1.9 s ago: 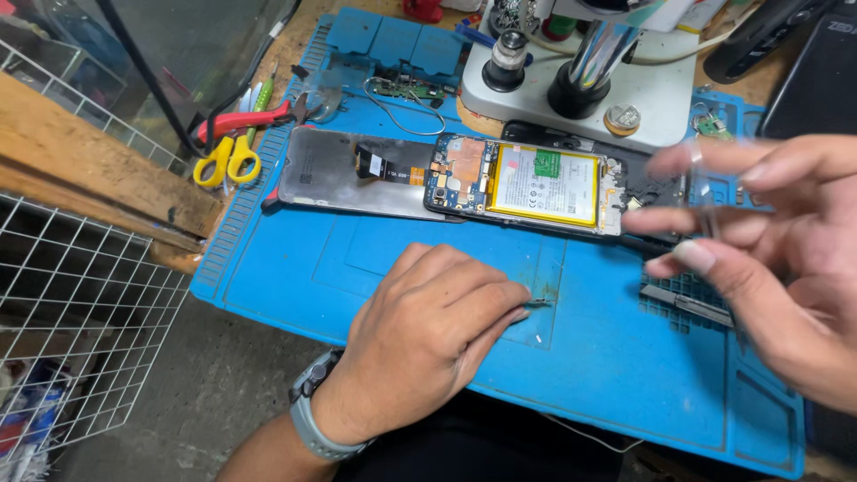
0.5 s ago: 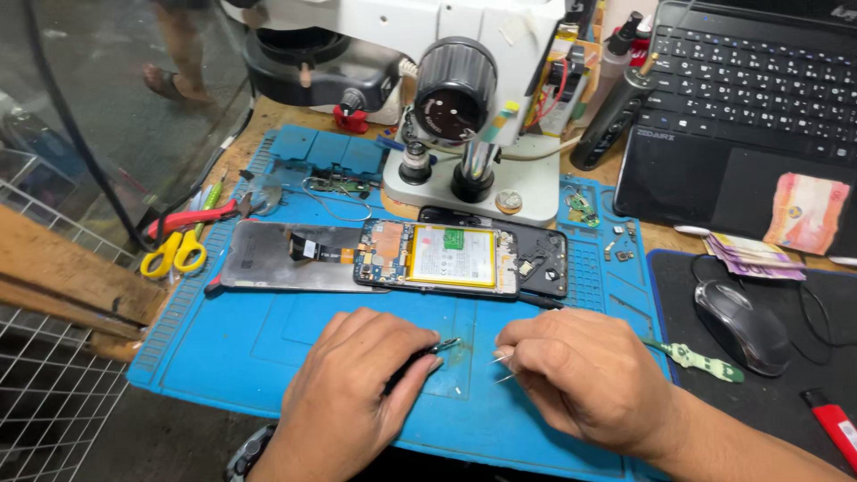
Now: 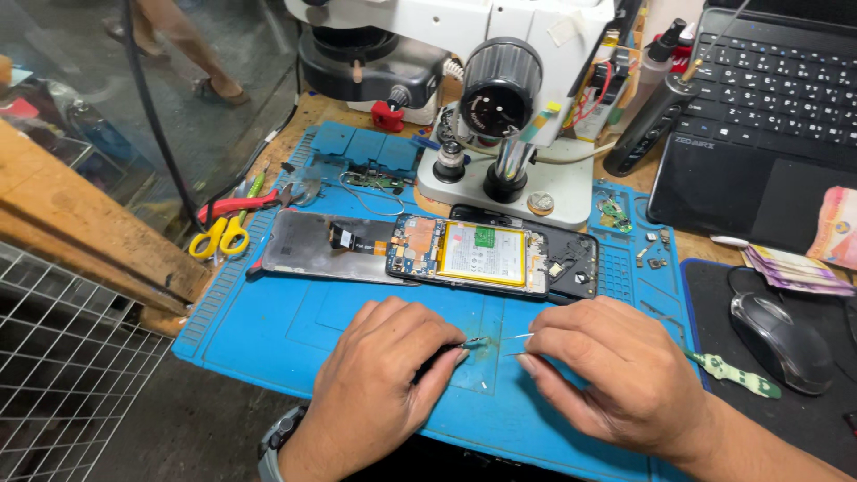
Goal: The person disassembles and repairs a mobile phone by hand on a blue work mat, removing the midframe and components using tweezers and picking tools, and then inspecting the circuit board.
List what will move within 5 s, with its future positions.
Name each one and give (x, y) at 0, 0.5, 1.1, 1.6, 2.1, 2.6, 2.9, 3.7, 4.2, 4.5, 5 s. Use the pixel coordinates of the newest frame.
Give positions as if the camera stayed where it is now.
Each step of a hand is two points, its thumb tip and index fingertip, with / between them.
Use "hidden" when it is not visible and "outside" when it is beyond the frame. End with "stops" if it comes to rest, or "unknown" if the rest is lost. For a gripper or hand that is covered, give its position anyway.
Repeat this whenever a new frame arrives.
curved metal tweezers: (528, 337) (505, 331) (487, 360) (482, 359) (472, 359) (470, 357) (469, 356) (484, 361) (479, 361) (469, 362) (468, 362)
small circuit board: (470, 343) (451, 343) (436, 357) (436, 357) (435, 361) (432, 359) (430, 358) (435, 357) (438, 360) stops
left hand: (460, 357)/(451, 346) (454, 349)/(448, 337) (425, 373)/(422, 361) (424, 375)/(425, 359) (425, 376)/(421, 361) (425, 373)/(418, 359) (424, 371)/(415, 360) (425, 373)/(420, 358) (427, 376)/(424, 359) (429, 376)/(424, 362) (429, 377)/(424, 367)
right hand: (524, 359)/(536, 341) (503, 350)/(503, 332) (487, 385)/(476, 364) (484, 387)/(472, 361) (473, 385)/(463, 362) (468, 381)/(463, 359) (466, 385)/(463, 361) (488, 384)/(474, 362) (488, 388)/(475, 361) (472, 386)/(470, 366) (475, 392)/(470, 371)

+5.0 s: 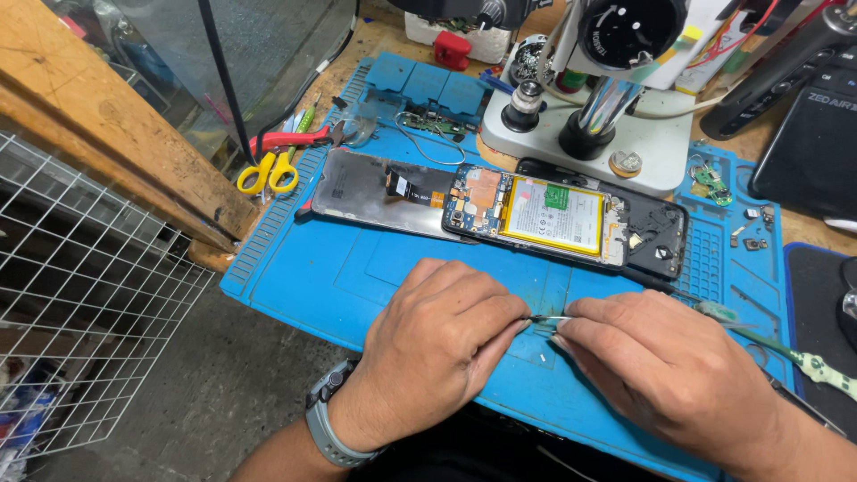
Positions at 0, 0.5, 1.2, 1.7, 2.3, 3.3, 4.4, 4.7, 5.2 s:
right hand: (567, 353)/(569, 329) (570, 357)/(565, 326) (571, 341)/(572, 313) (570, 345)/(566, 317) (573, 344)/(567, 317) (574, 347)/(570, 318) (561, 343)/(569, 321) (572, 342)/(580, 315) (570, 339)/(584, 318)

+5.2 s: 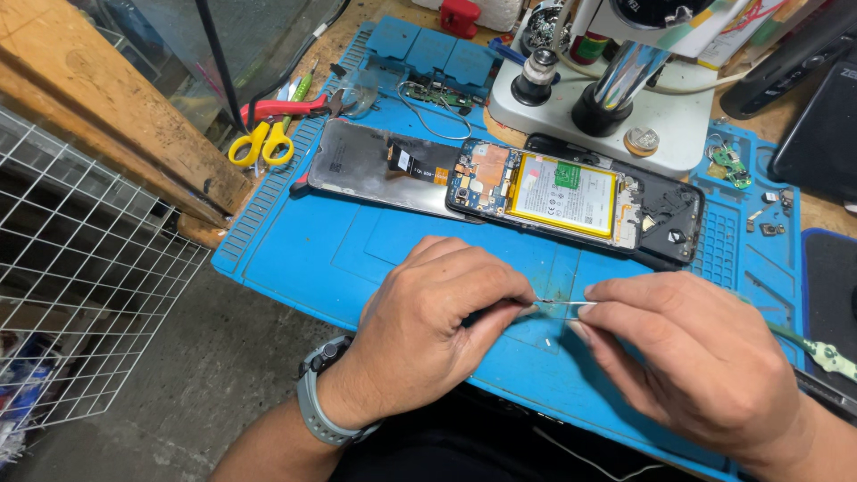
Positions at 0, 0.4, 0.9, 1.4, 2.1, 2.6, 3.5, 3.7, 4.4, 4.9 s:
curved metal tweezers: (587, 304) (588, 306) (580, 303) (581, 304) (615, 302) (577, 305) (649, 300) stops
small circuit board: (542, 301) (541, 303) (543, 301) (551, 301) (547, 294) (541, 287) (647, 255) (639, 272) (617, 315) (617, 315)
phone midframe with yellow-edged battery: (544, 193) (544, 193) (544, 193) (544, 193) (544, 193) (544, 193) (544, 193) (544, 193) (543, 186) (617, 225)
left hand: (525, 314)/(519, 299) (524, 315)/(523, 300) (528, 315)/(516, 303) (531, 321)/(519, 305) (532, 315)/(520, 298) (527, 304)/(521, 291) (622, 291)/(621, 278) (641, 264)/(653, 178) (538, 240)/(552, 144) (568, 267)/(638, 172)
right hand: (580, 325)/(596, 303) (583, 332)/(584, 306) (571, 327)/(582, 303) (573, 330)/(581, 305) (593, 323)/(619, 298) (570, 344)/(590, 327) (662, 281)/(693, 263) (726, 242)/(752, 237) (656, 259)/(682, 218) (677, 247)/(711, 164)

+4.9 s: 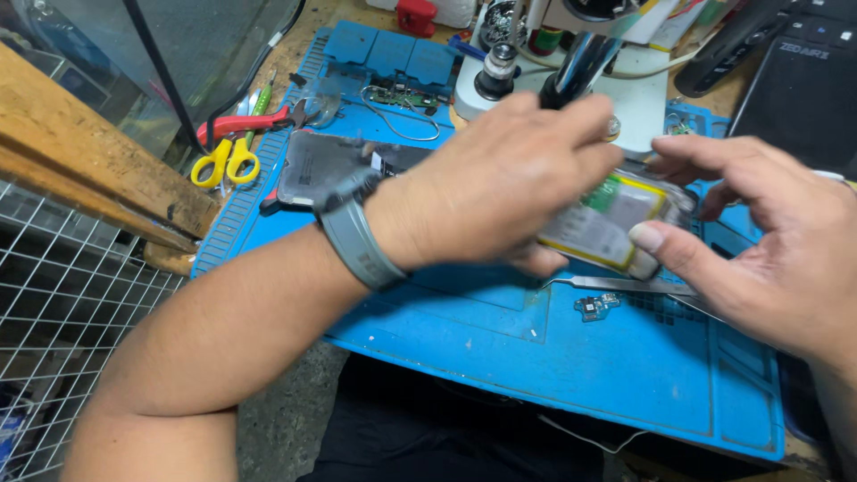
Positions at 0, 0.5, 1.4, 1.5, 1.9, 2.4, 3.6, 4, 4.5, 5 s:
phone midframe with yellow-edged battery: (589, 217) (750, 232) (747, 115) (755, 116) (733, 135) (731, 140) (774, 183) (777, 178) stops
left hand: (547, 261)/(604, 164) (758, 340)/outside (685, 175)/(701, 157) (686, 172)/(705, 156) (670, 166)/(692, 158) (667, 158)/(690, 152) (693, 213)/(709, 210) (700, 220)/(712, 206) (702, 214)/(715, 198) (703, 213)/(719, 196)
right hand: (647, 232)/(670, 151) (761, 199)/(732, 178) (742, 179)/(712, 130) (737, 183)/(714, 133) (753, 177)/(730, 131) (772, 172)/(734, 136) outside/(783, 153) outside/(800, 147) outside/(798, 179) outside/(799, 165)

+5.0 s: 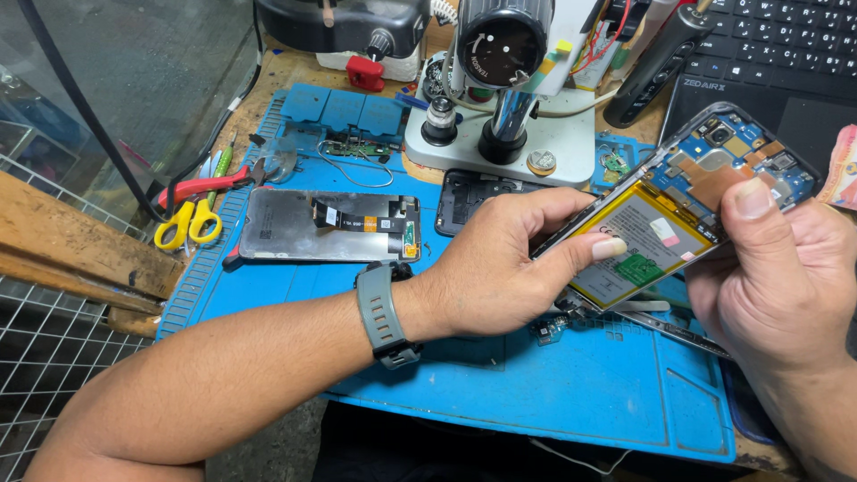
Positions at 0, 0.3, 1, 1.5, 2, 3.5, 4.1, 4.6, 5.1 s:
curved metal tweezers: (645, 305) (645, 305) hidden hidden hidden hidden (572, 316) (644, 213) (661, 228)
phone midframe with yellow-edged battery: (666, 214) (664, 216) (658, 236) (659, 235) (660, 233) (661, 255) (407, 289) (436, 346) (442, 359)
left hand: (614, 249)/(630, 230) (609, 251)/(626, 233) (613, 253)/(633, 239) (616, 255)/(635, 237) (615, 259)/(632, 243) (630, 302)/(646, 274) (418, 337)/(411, 272) (449, 429)/(444, 339) outside/(445, 361)
right hand: (750, 190)/(693, 199) (747, 194)/(692, 182) (739, 196)/(661, 157) (743, 192)/(661, 155) (744, 191)/(662, 155) (753, 215)/(657, 162) (591, 341)/(586, 313) (660, 238)/(662, 211) (696, 215)/(688, 214)

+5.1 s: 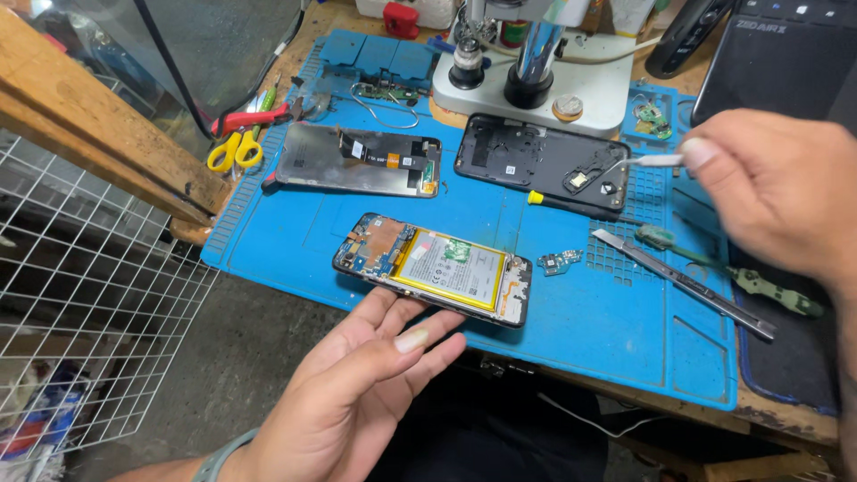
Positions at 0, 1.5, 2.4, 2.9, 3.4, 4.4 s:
curved metal tweezers: (659, 161) (628, 185) (603, 232) (585, 254) (581, 247) (588, 212)
small circuit board: (560, 262) (560, 262) (560, 262) (560, 262) (549, 253) (545, 201)
left hand: (409, 340)/(432, 263) (461, 338)/(464, 265) (422, 457)/(411, 436) (398, 447)/(386, 407) (500, 238)/(493, 183) (510, 172)/(521, 173)
right hand: (691, 143)/(688, 146) (620, 199)/(622, 182) (593, 260)/(582, 233) (580, 277)/(578, 238) (574, 268)/(573, 234) (545, 228)/(553, 162)

